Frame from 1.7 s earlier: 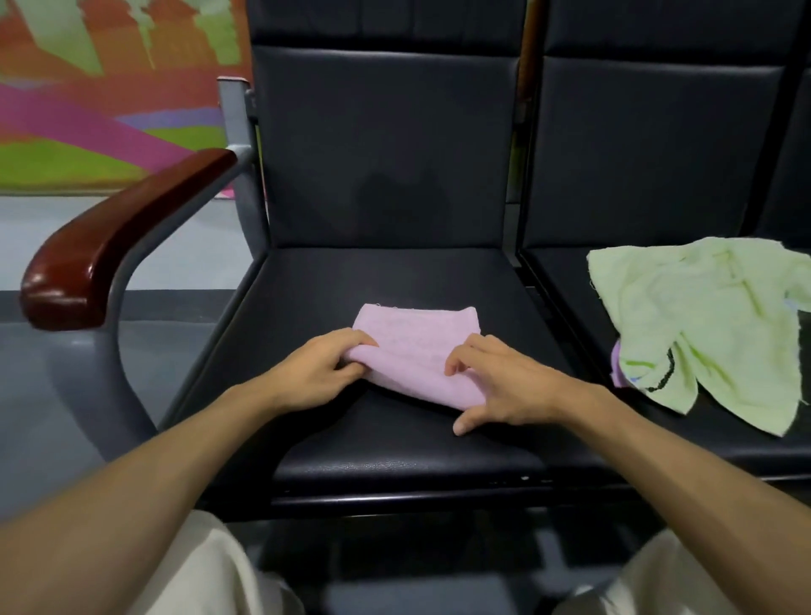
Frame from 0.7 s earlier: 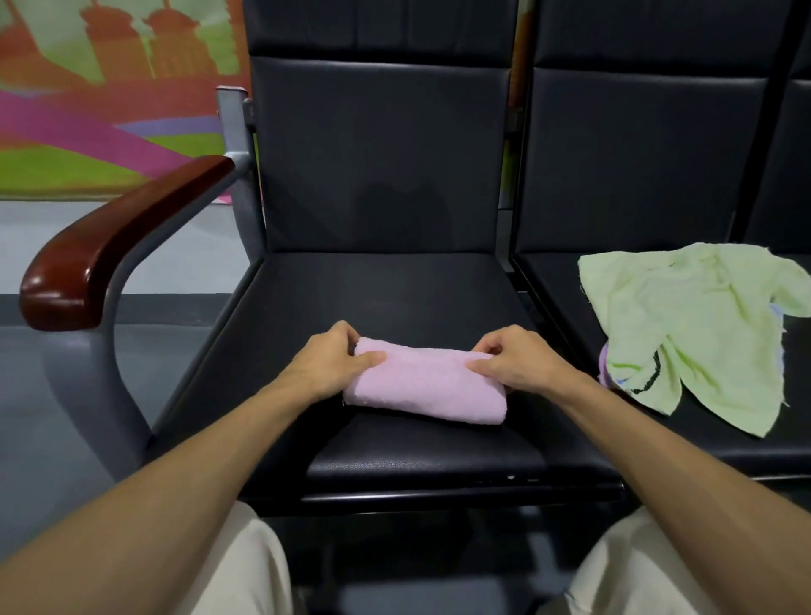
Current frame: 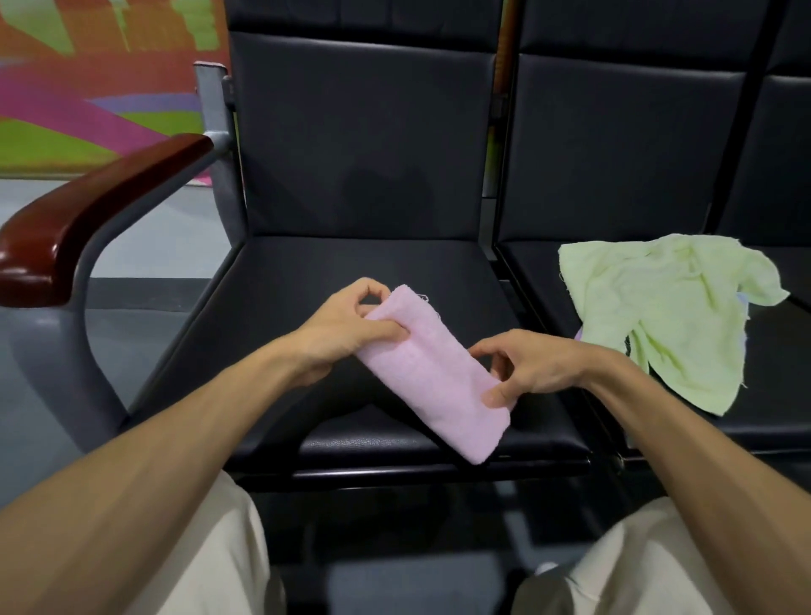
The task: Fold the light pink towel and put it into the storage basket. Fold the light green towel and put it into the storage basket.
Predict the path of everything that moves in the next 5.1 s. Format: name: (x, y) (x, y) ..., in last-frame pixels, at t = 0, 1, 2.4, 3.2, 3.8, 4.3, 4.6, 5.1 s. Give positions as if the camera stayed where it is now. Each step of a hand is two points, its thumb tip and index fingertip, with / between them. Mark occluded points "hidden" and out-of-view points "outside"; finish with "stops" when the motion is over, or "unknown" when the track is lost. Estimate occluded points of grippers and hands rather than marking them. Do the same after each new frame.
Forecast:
light pink towel: (435, 373) outside outside hidden hidden hidden hidden hidden
light green striped towel: (630, 285) (630, 285) (630, 285) (663, 281) (643, 275) (575, 181) (413, 240) (356, 304)
left hand: (406, 334)/(400, 310) outside (121, 431)/(138, 413) (597, 341)/(588, 346) (607, 283)/(607, 277) (521, 215)/(523, 219) (380, 225)/(395, 238) (329, 272)/(327, 269)
right hand: (484, 406)/(458, 376) outside (225, 405)/(229, 404) (659, 349)/(653, 357) (635, 266)/(629, 276) (571, 166)/(575, 146) (418, 221)/(413, 208) (433, 326)/(430, 334)

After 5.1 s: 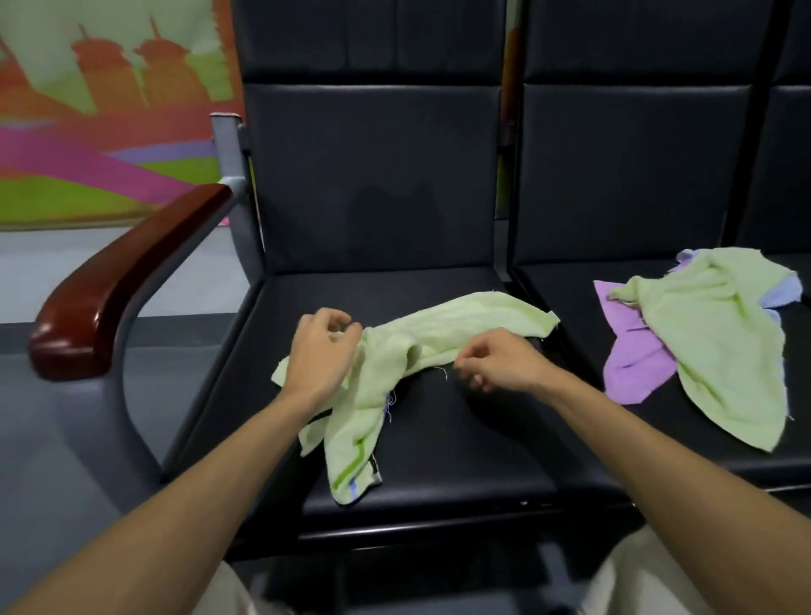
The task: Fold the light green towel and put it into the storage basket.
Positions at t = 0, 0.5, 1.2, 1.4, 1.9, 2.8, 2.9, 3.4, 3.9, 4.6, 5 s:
light green striped towel: (387, 355) (408, 392) (426, 411) (421, 406) (437, 407) (389, 411) (386, 410) (396, 423) (390, 419) (329, 312) (341, 349)
left hand: (356, 320)/(353, 316) (396, 395)/(405, 390) (421, 396)/(410, 403) (389, 368)/(396, 376) (415, 368)/(408, 379) (295, 368)/(304, 353) (289, 381)/(292, 362) (297, 362)/(304, 385) (260, 279)/(282, 260) outside outside
right hand: (461, 366)/(458, 375) (447, 351)/(472, 365) (486, 347)/(474, 336) (521, 336)/(507, 336) (516, 313)/(507, 301) (507, 369)/(520, 369) (514, 344)/(500, 350) (544, 324)/(530, 323) (550, 272)/(528, 267) outside outside

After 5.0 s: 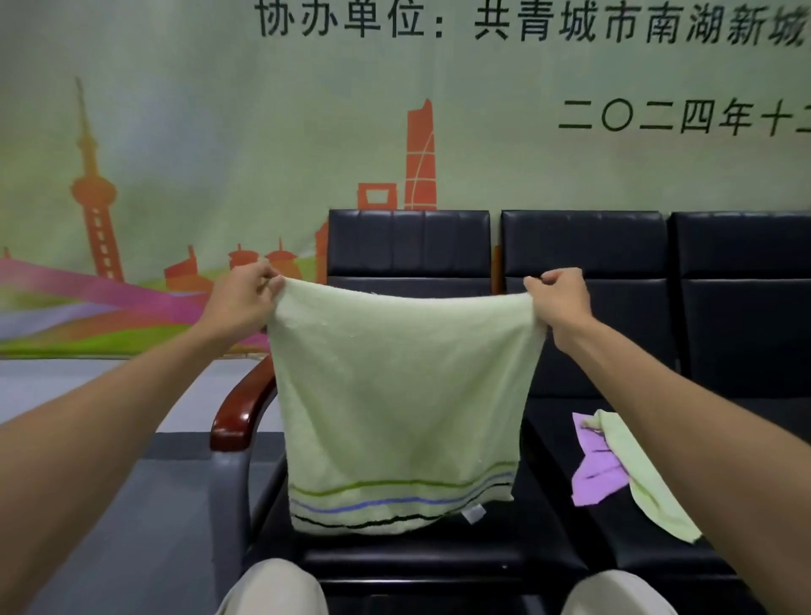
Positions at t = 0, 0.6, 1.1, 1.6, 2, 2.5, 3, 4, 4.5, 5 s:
light green striped towel: (403, 403) (401, 389) (401, 405) (408, 461) (425, 469) (398, 410) (399, 460) (405, 498) (401, 474) (403, 475)
left hand: (280, 274)/(282, 280) (297, 289)/(292, 288) (284, 280)/(285, 287) (295, 312)/(287, 325) (297, 362)/(289, 362) (272, 303)/(277, 307) (275, 308)/(273, 339) (347, 421)/(348, 400) (356, 514)/(348, 507) (342, 509)/(341, 511)
right hand: (529, 275)/(535, 282) (515, 291)/(520, 280) (525, 277)/(523, 286) (535, 302)/(529, 334) (509, 356)/(517, 341) (516, 299)/(512, 326) (506, 300)/(514, 325) (467, 412)/(481, 395) (441, 499)/(452, 502) (464, 549)/(460, 520)

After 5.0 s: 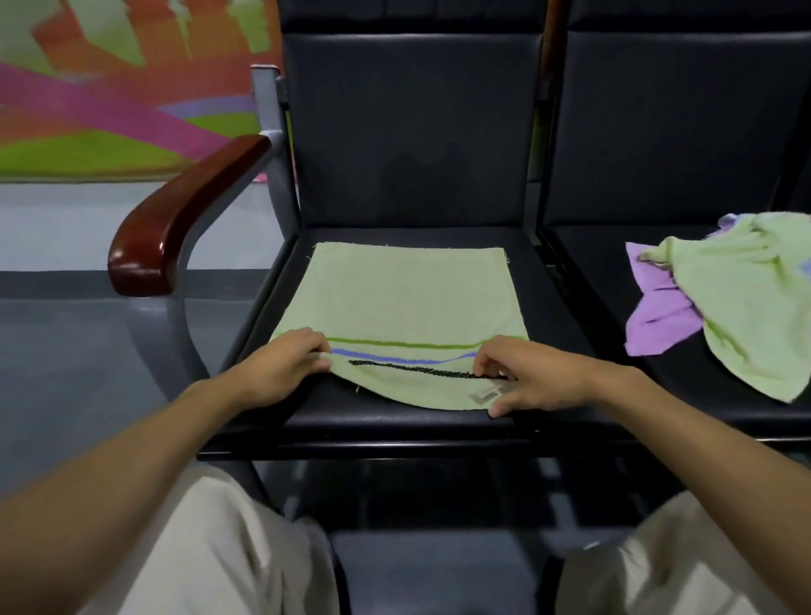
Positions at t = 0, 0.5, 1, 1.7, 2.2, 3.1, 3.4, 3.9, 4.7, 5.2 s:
light green striped towel: (405, 323) (407, 308) (404, 310) (402, 319) (399, 320) (410, 352) (413, 361) (415, 361) (409, 327) (409, 331)
left hand: (327, 362)/(325, 366) (352, 345)/(339, 344) (294, 368)/(291, 354) (264, 289)/(279, 271) (278, 391)/(294, 366) (308, 279)/(309, 280) (320, 272)/(312, 277) (324, 247)/(322, 244) (337, 421)/(330, 396) (314, 381)/(309, 385)
right hand: (486, 410)/(481, 377) (488, 354)/(493, 360) (507, 386)/(506, 360) (519, 302)/(514, 293) (504, 402)/(496, 379) (516, 277)/(519, 286) (512, 268)/(506, 269) (506, 247)/(512, 239) (498, 397)/(503, 386) (531, 393)/(516, 390)

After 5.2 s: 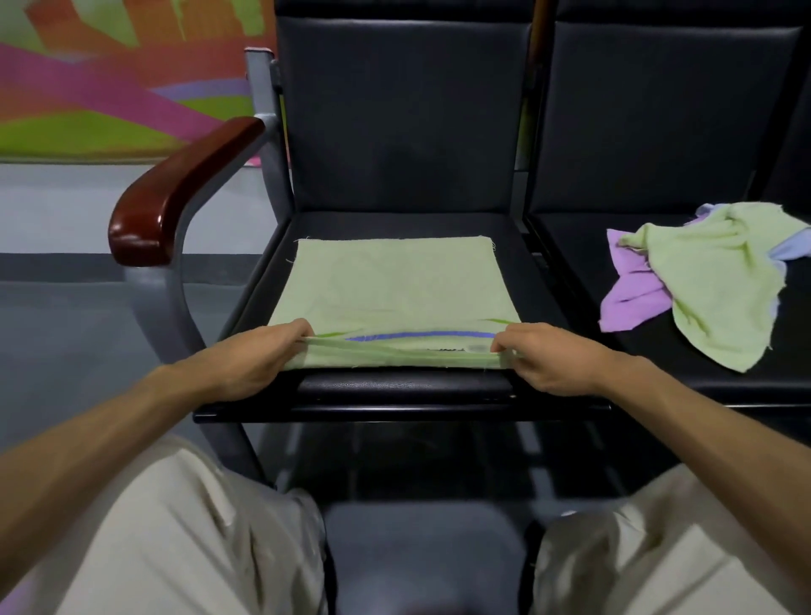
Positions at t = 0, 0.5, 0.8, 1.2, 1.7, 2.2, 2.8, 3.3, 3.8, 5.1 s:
light green striped towel: (395, 304) (396, 318) (406, 314) (404, 304) (400, 309) (388, 326) (467, 322) (475, 329) (427, 325) (424, 326)
left hand: (305, 349)/(300, 353) (292, 346)/(294, 340) (274, 258)/(281, 274) (295, 227)/(294, 246) (315, 288)/(278, 290) (309, 280)/(310, 293) (484, 257)/(474, 243) (470, 287)/(492, 288) (412, 324)/(406, 329) (379, 291)/(391, 293)
right hand: (509, 363)/(496, 361) (512, 374)/(526, 381) (502, 280)/(500, 289) (479, 244)/(477, 259) (448, 279)/(444, 279) (436, 316)/(423, 308) (545, 274)/(534, 278) (514, 283)/(509, 289) (462, 313)/(434, 306) (457, 303)/(465, 320)

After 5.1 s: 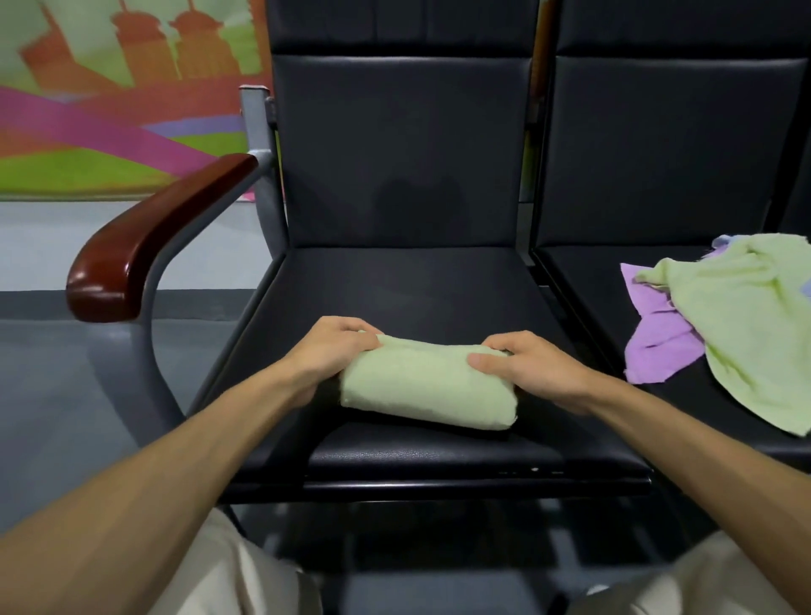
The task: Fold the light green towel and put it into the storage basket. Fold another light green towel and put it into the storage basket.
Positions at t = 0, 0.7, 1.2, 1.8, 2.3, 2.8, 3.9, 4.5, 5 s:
light green striped towel: (428, 383) (429, 389) (458, 380) (179, 340) outside outside hidden hidden hidden
light green towel: (754, 323) (754, 323) (754, 323) (754, 323) (754, 323) (754, 323) (754, 323) (784, 278) (720, 278)
left hand: (376, 342)/(389, 344) (394, 364)/(356, 391) (423, 352)/(433, 310) (111, 282)/(126, 292) outside outside (544, 327)/(550, 322) (665, 342)/(669, 341) (658, 266)/(674, 249)
right hand: (465, 356)/(474, 375) (459, 373)/(471, 371) (493, 428)/(472, 403) (207, 359)/(258, 364) outside outside (606, 314)/(592, 307) (790, 295)/(776, 299) (769, 271)/(719, 289)

